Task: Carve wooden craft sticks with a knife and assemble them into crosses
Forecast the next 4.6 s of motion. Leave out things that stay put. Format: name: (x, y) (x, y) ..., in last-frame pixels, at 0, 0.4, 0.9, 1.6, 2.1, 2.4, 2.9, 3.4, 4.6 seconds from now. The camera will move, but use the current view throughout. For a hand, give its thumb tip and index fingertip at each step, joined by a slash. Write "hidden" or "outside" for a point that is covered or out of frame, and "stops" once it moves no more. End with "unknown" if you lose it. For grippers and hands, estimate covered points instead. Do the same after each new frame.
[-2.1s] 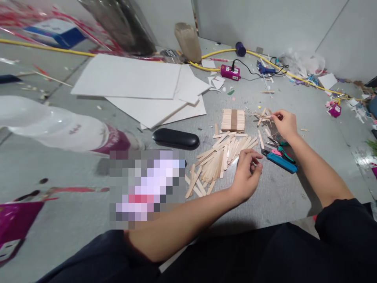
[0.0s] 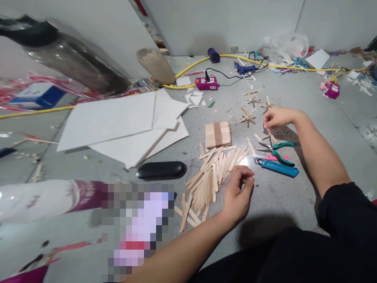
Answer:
craft stick cross: (270, 135) (258, 97) (238, 103) stops
craft stick cross: (247, 117) (247, 117) (247, 117) (252, 102) stops
right hand: (263, 132)/(270, 127) (262, 90)/(267, 95) (252, 99)/(257, 100) (258, 100)/(257, 98) (247, 119)/(248, 101) (247, 118)/(248, 103) (255, 106)/(257, 94) (254, 116)/(260, 100) (268, 105)/(266, 107)

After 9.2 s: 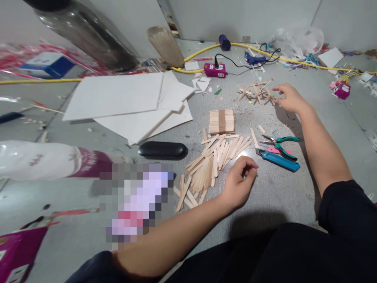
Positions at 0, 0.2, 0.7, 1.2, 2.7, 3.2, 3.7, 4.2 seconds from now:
blue utility knife: (279, 160) (279, 160) (279, 160) (271, 156) (269, 161) (268, 160) (266, 160) (279, 164)
left hand: (253, 168)/(255, 171) (255, 168)/(256, 171) (241, 154)/(242, 152) (234, 152)/(232, 150) (217, 155)/(221, 152) (210, 149)/(210, 145) (234, 150)/(229, 154) (258, 171)/(248, 172)
right hand: (277, 100)/(270, 90) (277, 88)/(274, 81) (280, 123)/(281, 124) (271, 159)/(271, 151) (273, 167)/(270, 162) (271, 166)/(269, 159) (267, 164)/(268, 157) (281, 175)/(273, 156)

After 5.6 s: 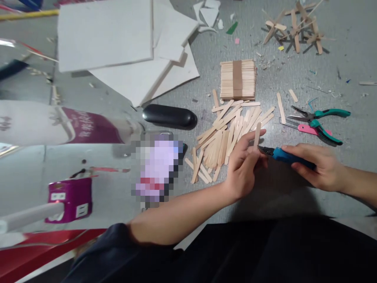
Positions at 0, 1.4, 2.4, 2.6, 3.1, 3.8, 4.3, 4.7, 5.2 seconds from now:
blue utility knife: (285, 156) (292, 148) (298, 145) (302, 140) (299, 152) (308, 138) (285, 147) stops
wooden craft stick: (257, 137) (252, 139) (249, 139) (261, 146) (270, 158) (265, 142) (242, 129) (244, 136) hidden
left hand: (260, 145)/(263, 132) (257, 135)/(256, 128) (258, 137)/(245, 138) (268, 146)/(248, 145) (280, 159)/(266, 159) (266, 146)/(262, 149) (245, 136)/(244, 139) (235, 120)/(232, 123) (248, 132)/(244, 132)
right hand: (291, 166)/(278, 152) (293, 157)/(283, 141) (293, 157)/(288, 139) (291, 154)/(293, 147) (288, 161)/(294, 165) (295, 148)/(295, 147) (289, 150)/(289, 147) stops

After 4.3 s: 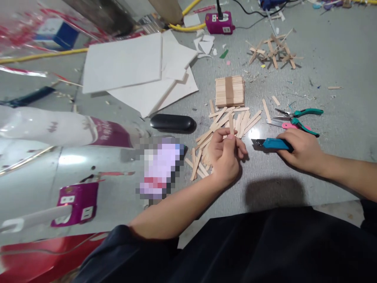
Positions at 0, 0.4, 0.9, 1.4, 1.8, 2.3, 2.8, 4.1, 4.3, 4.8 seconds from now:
blue utility knife: (273, 144) (275, 143) (273, 143) (273, 145) (273, 145) (277, 142) (292, 135) (281, 150) stops
wooden craft stick: (232, 127) (236, 137) hidden hidden hidden hidden (273, 159) (259, 147) stops
left hand: (233, 131)/(235, 137) (227, 123)/(225, 126) (240, 134)/(237, 135) (238, 133)/(238, 131) (235, 131)/(238, 136) (237, 130)/(237, 134) (273, 161)/(269, 158) (251, 149)/(242, 160) stops
right hand: (277, 146)/(277, 144) (275, 146)/(274, 142) (275, 146)/(274, 144) (275, 148)/(273, 145) (276, 148)/(273, 146) (277, 147)/(278, 145) (276, 144)/(283, 149) (274, 150)/(294, 153) (274, 153)/(294, 154) (273, 154)/(291, 155)

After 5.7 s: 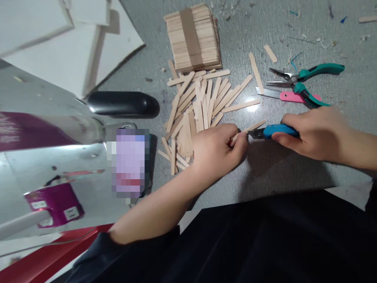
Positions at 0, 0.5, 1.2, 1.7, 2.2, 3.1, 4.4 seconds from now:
left hand: (243, 134)/(225, 150) (243, 134)/(226, 150) (246, 139)/(229, 153) (243, 137)/(233, 151) (246, 143)/(230, 155) stops

